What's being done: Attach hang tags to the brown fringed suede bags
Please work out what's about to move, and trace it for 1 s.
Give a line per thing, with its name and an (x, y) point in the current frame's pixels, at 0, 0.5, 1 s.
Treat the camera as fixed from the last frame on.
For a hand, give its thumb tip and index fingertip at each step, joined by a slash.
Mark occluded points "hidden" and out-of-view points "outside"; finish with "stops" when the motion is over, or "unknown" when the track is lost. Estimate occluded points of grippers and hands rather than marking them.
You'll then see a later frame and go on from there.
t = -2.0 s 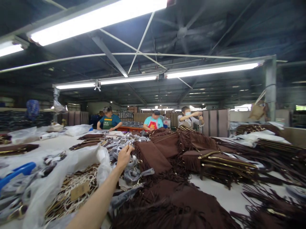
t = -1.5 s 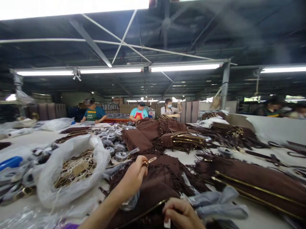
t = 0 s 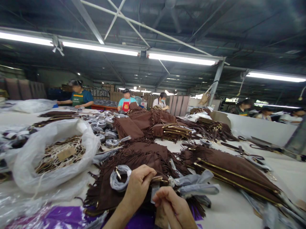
left hand: (154, 172)/(156, 179) (155, 180)/(156, 194) (152, 182)/(155, 195)
right hand: (163, 196)/(156, 202) (167, 172)/(163, 167) (160, 179)/(157, 178)

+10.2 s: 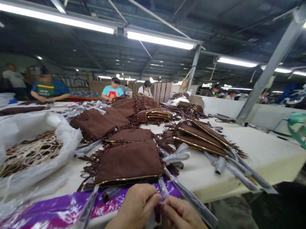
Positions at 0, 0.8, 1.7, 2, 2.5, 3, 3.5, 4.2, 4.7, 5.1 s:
plastic-wrapped wrist strap: (151, 220) hidden (150, 218) (149, 217) (151, 218) (149, 217) (153, 219) (161, 215) (156, 204) (156, 204)
left hand: (158, 196)/(157, 208) (163, 176)/(159, 188) (155, 187)/(156, 191) (156, 188)/(156, 192) (158, 187)/(156, 192) (156, 188)/(156, 192) (159, 189)/(158, 198) (148, 188)/(150, 191) (147, 169)/(147, 177) (148, 169)/(148, 176)
right hand: (164, 197)/(168, 213) (159, 202)/(154, 200) (161, 182)/(159, 192) (161, 181)/(159, 190) (160, 183)/(160, 195) (161, 184)/(162, 196) (156, 183)/(158, 196) (152, 186)/(158, 199) (152, 178)/(151, 183) (151, 178)/(152, 184)

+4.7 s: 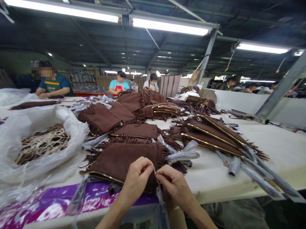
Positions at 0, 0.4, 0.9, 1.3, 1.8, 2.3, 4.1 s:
kraft hang tag with string: hidden hidden (170, 200) (169, 198) (173, 200) (170, 180) hidden
left hand: (152, 166)/(152, 174) (153, 166)/(153, 173) (156, 175)/(158, 183) (152, 176)/(153, 181) (153, 176)/(153, 179) (148, 171)/(146, 170) (64, 184)/(70, 170)
right hand: (158, 174)/(157, 180) (156, 174)/(157, 180) (158, 171)/(158, 177) (161, 170)/(162, 177) (159, 173)/(163, 178) (163, 181)/(160, 169) (93, 165)/(90, 170)

